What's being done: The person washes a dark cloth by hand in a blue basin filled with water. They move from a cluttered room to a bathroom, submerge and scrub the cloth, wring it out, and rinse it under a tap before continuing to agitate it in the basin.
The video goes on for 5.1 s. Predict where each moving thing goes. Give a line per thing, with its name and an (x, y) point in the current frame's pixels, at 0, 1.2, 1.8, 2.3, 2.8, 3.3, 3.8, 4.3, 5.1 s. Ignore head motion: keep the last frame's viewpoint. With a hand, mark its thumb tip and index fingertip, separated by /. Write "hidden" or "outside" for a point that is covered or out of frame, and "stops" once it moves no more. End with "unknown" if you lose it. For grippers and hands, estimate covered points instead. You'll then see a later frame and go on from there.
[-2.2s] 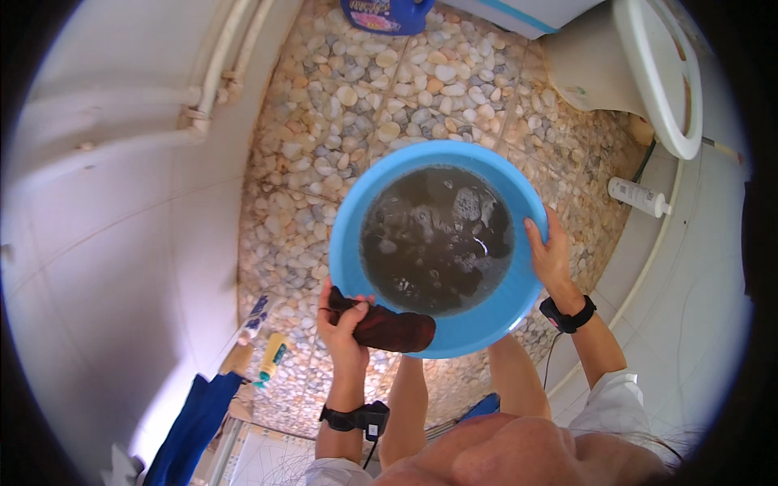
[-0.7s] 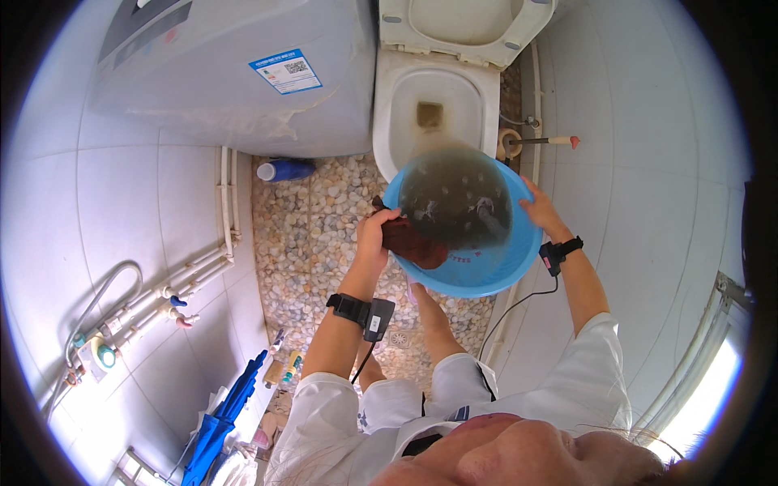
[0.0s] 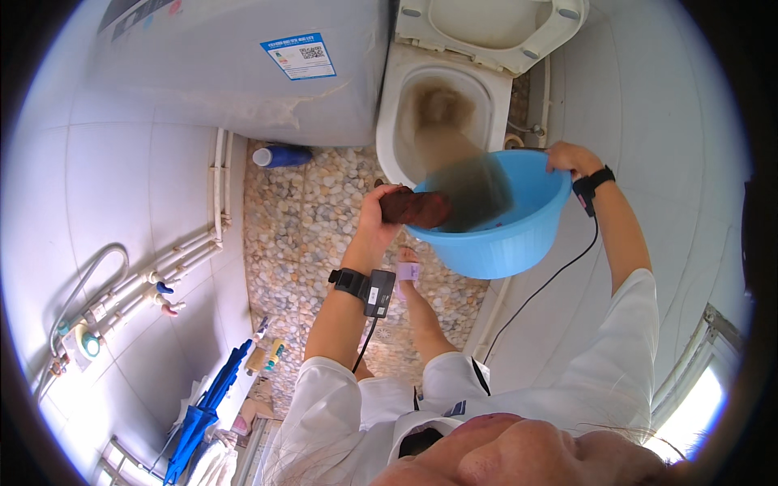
blue plastic basin: (492, 214) (485, 212) (353, 263) (290, 312) (284, 310) (250, 304) (239, 297) (241, 300) (225, 310)
dark brown cloth: (413, 208) (408, 281) (207, 444) (204, 430) (158, 400) stops
left hand: (392, 186)/(403, 186) (416, 224)/(421, 224) (291, 347)/(285, 340) (232, 359)/(239, 349) (278, 367)/(279, 360) (277, 351)/(276, 342) (266, 344)/(266, 334) (266, 345)/(267, 334) (252, 351)/(254, 341)
right hand: (550, 170)/(552, 168) (543, 161)/(530, 146) (417, 279)/(420, 269) (344, 326)/(346, 319) (328, 315)/(332, 314) (194, 285)/(172, 255) (173, 270)/(164, 270) stops

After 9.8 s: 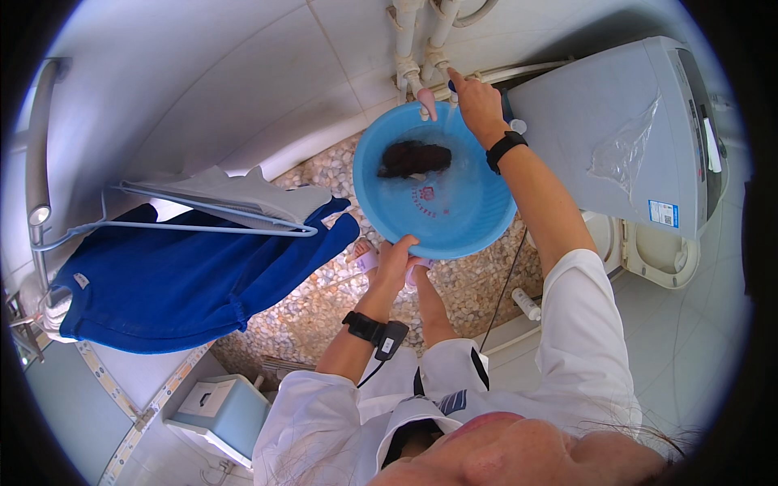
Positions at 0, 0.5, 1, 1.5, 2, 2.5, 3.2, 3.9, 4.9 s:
right hand: (466, 90)/(451, 68) (464, 91)/(455, 71) (464, 90)/(455, 70) (464, 90)/(454, 70) (464, 91)/(457, 74) (463, 91)/(455, 72) (463, 90)/(455, 72) (463, 96)/(455, 68) (484, 106)/(480, 122)

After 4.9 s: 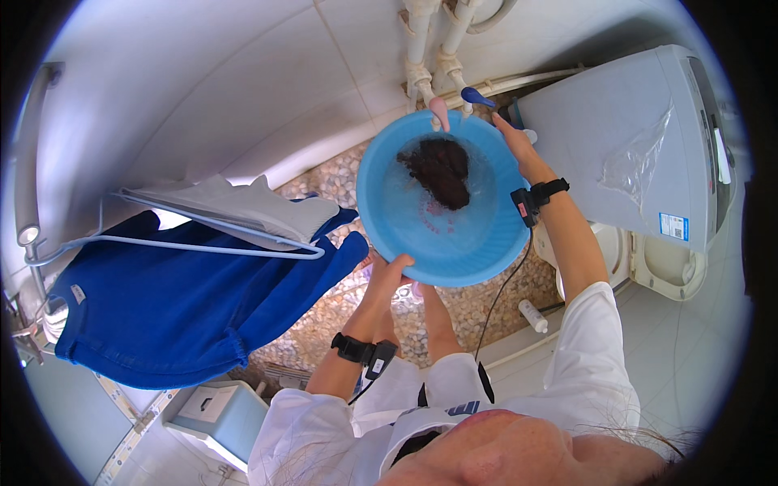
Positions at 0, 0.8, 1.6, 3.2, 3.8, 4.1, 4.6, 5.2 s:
right hand: (495, 115)/(490, 131) (501, 95)/(499, 116) (491, 96)/(492, 115) stops

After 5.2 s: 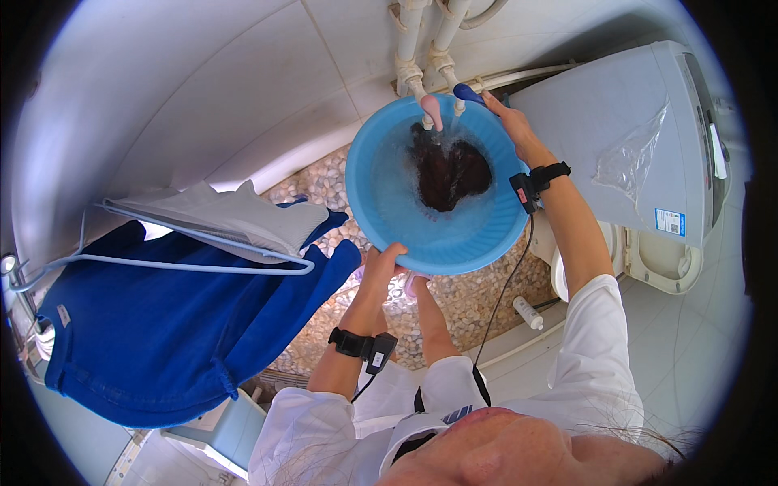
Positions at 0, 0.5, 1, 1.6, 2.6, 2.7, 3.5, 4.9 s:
blue plastic basin: (436, 185) (434, 184) (431, 185) (432, 184) (430, 184) (429, 184) (411, 189) (429, 225)
left hand: (402, 247)/(403, 240) (400, 246)/(400, 240) (393, 243)/(394, 240) (394, 241)/(396, 238) (391, 241)/(392, 234) (390, 241)/(391, 234) (367, 248)/(367, 243) (388, 232)/(388, 230)
right hand: (485, 93)/(481, 111) (487, 91)/(477, 108) (490, 95)/(473, 110) (489, 92)/(475, 109) (487, 93)/(472, 112) (487, 92)/(470, 112) (473, 110)/(459, 123) (476, 232)/(482, 220)

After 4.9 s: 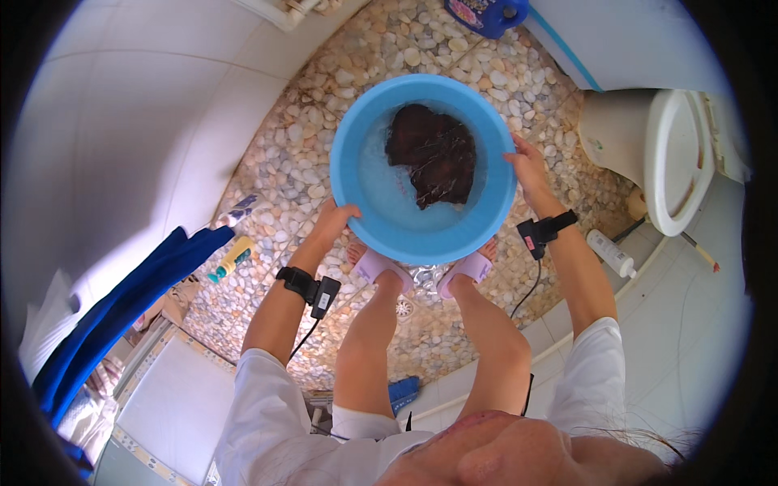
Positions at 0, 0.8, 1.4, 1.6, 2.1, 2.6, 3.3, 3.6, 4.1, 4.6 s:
blue plastic basin: (423, 170) (423, 133) stops
dark brown cloth: (434, 153) (434, 153) (439, 128) (428, 143) (429, 138) (412, 130) (414, 116) (424, 122) (427, 116) (431, 125)
left hand: (357, 208)/(358, 204) (369, 157)/(357, 142) (411, 145)/(420, 120) (411, 142)/(408, 133) (416, 144)/(417, 128) (404, 138)/(394, 124) (403, 111)/(418, 111) (417, 123)/(413, 118) (410, 136)/(410, 146) (403, 119)/(418, 118)
right hand: (505, 155)/(507, 133) (497, 129)/(492, 100) (451, 173)/(446, 157) (452, 154)/(437, 141) (463, 108)/(449, 97) (448, 144)/(448, 135) (399, 124)/(400, 122) (439, 120)/(438, 116) (434, 137)/(440, 132) (405, 130)/(407, 130)

